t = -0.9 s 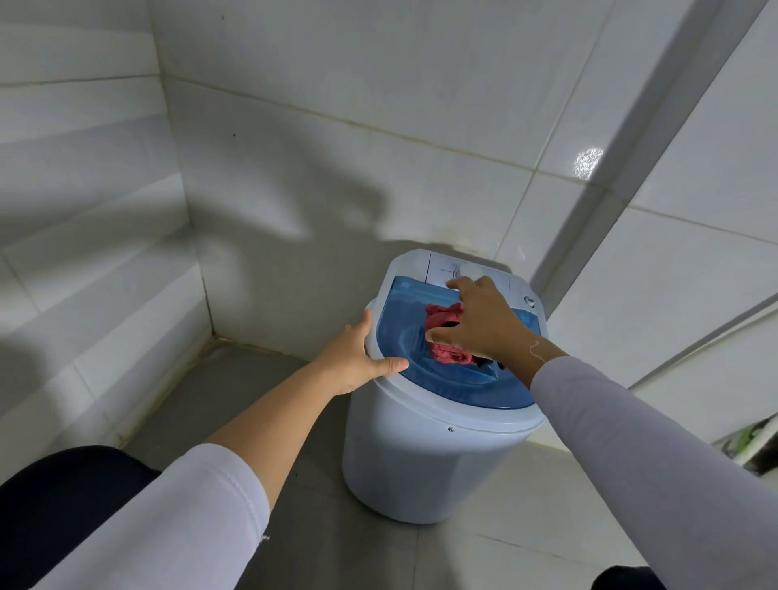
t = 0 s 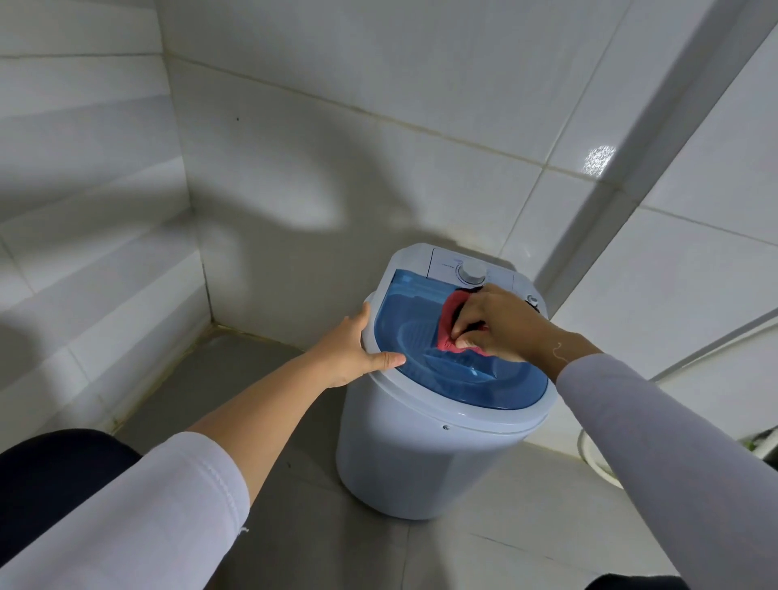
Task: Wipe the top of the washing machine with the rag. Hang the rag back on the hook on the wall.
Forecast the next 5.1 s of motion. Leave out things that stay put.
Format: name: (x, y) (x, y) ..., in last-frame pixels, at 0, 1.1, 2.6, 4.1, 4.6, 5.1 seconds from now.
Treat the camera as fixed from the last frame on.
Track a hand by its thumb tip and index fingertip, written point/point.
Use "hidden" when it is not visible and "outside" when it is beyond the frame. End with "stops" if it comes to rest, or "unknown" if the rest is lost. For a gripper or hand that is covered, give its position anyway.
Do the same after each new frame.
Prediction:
red rag with black trim: (456, 324) (453, 348) (460, 350) (459, 328) (458, 268) (365, 172)
left hand: (408, 353)/(374, 297) (408, 354)/(372, 297) (417, 356)/(382, 297) (432, 312)/(425, 307) (469, 177)/(472, 182) (343, 130)/(335, 131)
right hand: (454, 341)/(449, 341) (432, 345)/(431, 332) (454, 349)/(434, 347) (497, 306)/(482, 284) (483, 195)/(464, 183) (407, 63)/(401, 68)

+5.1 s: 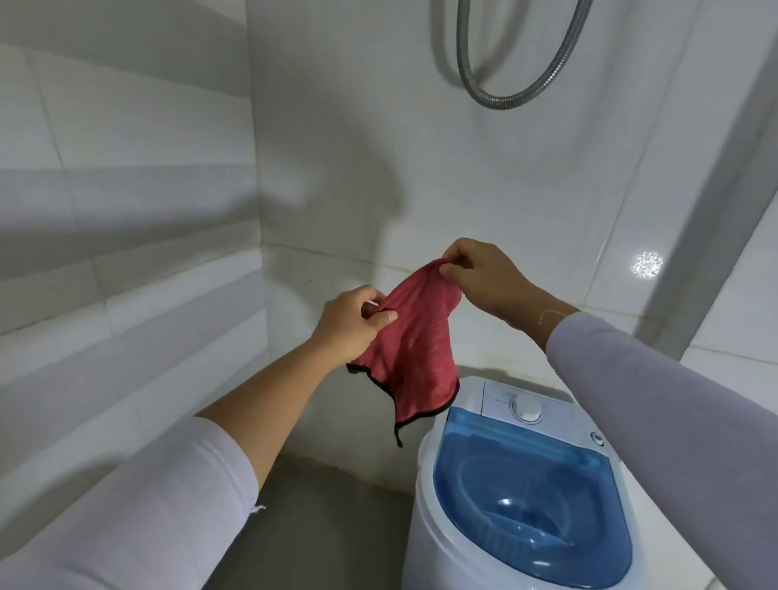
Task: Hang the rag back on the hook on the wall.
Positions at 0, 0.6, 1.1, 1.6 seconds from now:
red rag with black trim: (415, 343) (339, 259) outside outside
left hand: (395, 310)/(389, 309) (320, 211)/(316, 214) outside outside
right hand: (443, 264)/(439, 268) (365, 216)/(343, 216) outside outside

